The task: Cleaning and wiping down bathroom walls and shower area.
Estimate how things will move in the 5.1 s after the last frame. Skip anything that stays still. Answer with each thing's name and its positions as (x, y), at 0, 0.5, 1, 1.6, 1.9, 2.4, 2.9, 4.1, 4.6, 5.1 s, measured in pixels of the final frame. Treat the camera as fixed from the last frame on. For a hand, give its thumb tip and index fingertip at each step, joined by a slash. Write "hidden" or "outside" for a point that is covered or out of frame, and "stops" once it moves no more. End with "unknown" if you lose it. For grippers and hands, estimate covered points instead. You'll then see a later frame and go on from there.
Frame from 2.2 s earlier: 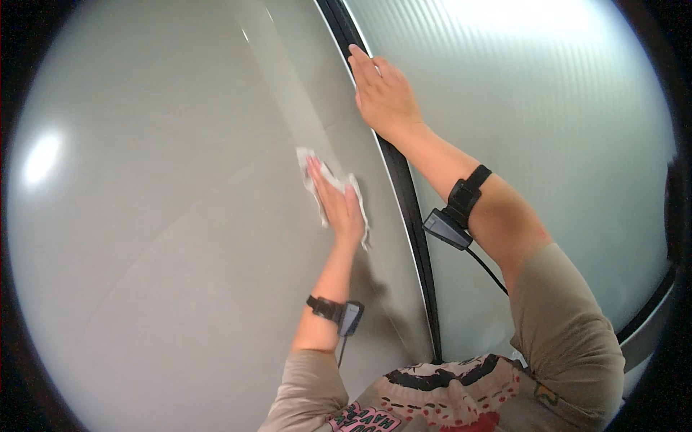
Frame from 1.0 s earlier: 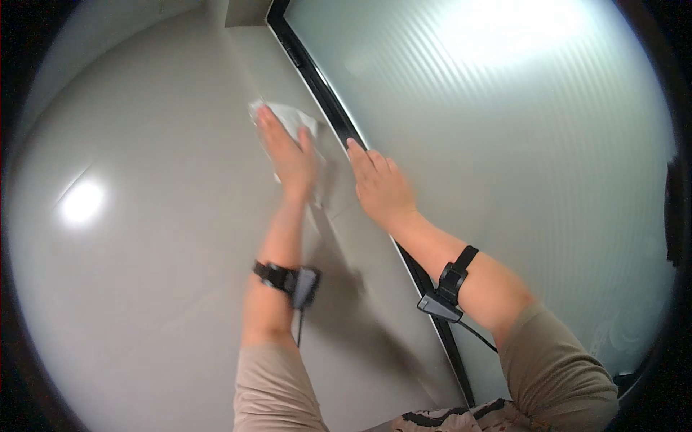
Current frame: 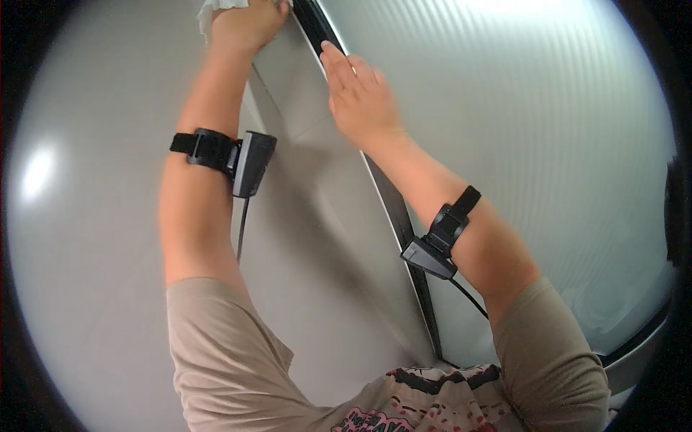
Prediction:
white cleaning cloth: (225, 9) (284, 99) (371, 265) (346, 225) (386, 300) (356, 218) (365, 174) (341, 136) (309, 72) (562, 75)
left hand: outside (320, 105)/(305, 67) (388, 268)/(376, 248) (369, 221)/(324, 194) (404, 297)/(376, 284) (380, 213)/(343, 192) (387, 167)/(344, 147) (354, 119)/(322, 102) (313, 40)/(285, 39) (611, 102)/(605, 49)
right hand: (338, 93)/(331, 56) (330, 88)/(326, 57) (340, 82)/(339, 53) (354, 88)/(350, 54) (356, 91)/(355, 57) (360, 105)/(357, 79) (411, 115)/(381, 97) (625, 145)/(625, 121) (615, 161)/(617, 138) (622, 171)/(629, 156)

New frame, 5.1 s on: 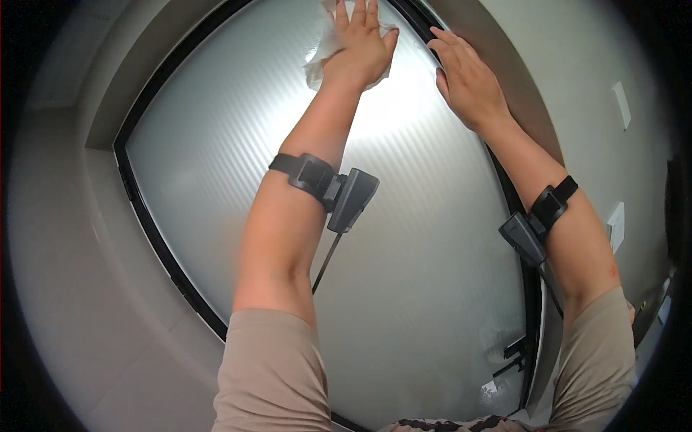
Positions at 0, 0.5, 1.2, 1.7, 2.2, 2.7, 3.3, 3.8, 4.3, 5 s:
white cleaning cloth: (344, 45) (259, 111) (155, 209) (156, 218) (306, 168) (211, 225) (215, 54) (319, 17) (387, 135) (397, 230)
left hand: (391, 29)/outside (310, 106)/(294, 65) (173, 186)/(154, 167) (172, 194)/(149, 178) (378, 171)/(337, 112) (253, 217)/(225, 180) (250, 22)/(217, 22) (357, 0)/outside (438, 154)/(425, 96) (430, 245)/(436, 207)
right hand: (441, 68)/(431, 43) (447, 70)/(433, 49) (476, 63)/(456, 39) (470, 52)/(456, 29) (438, 45)/(419, 21) (431, 62)/(410, 32) (417, 104)/(413, 67) (430, 91)/(421, 59) (434, 86)/(429, 62) (436, 92)/(426, 73)

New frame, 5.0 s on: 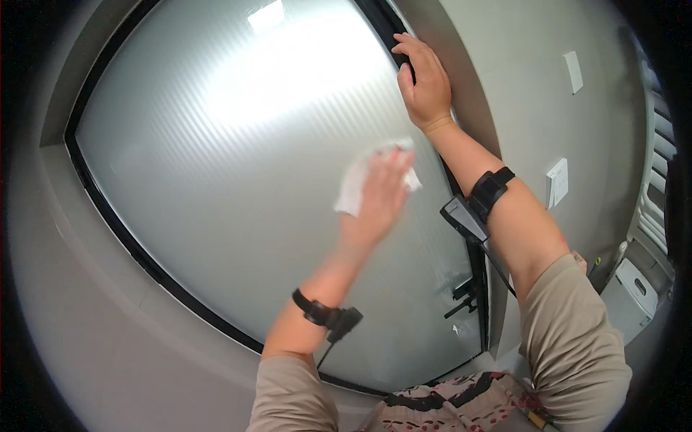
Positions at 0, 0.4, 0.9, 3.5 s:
white cleaning cloth: (375, 178) (327, 48) (351, 73) (289, 347)
left hand: (404, 188)/(407, 158) (359, 47)/(345, 11) (390, 87)/(385, 45) (298, 330)/(272, 334)

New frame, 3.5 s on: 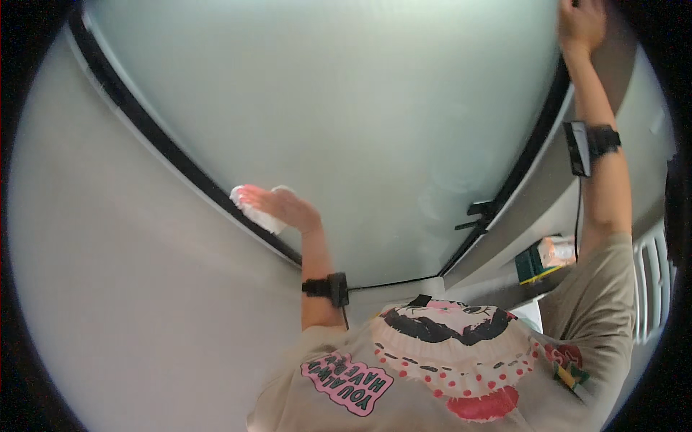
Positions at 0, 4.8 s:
white cleaning cloth: (263, 208) (313, 167)
left hand: (280, 188)/(246, 188) (282, 166)/(277, 139)

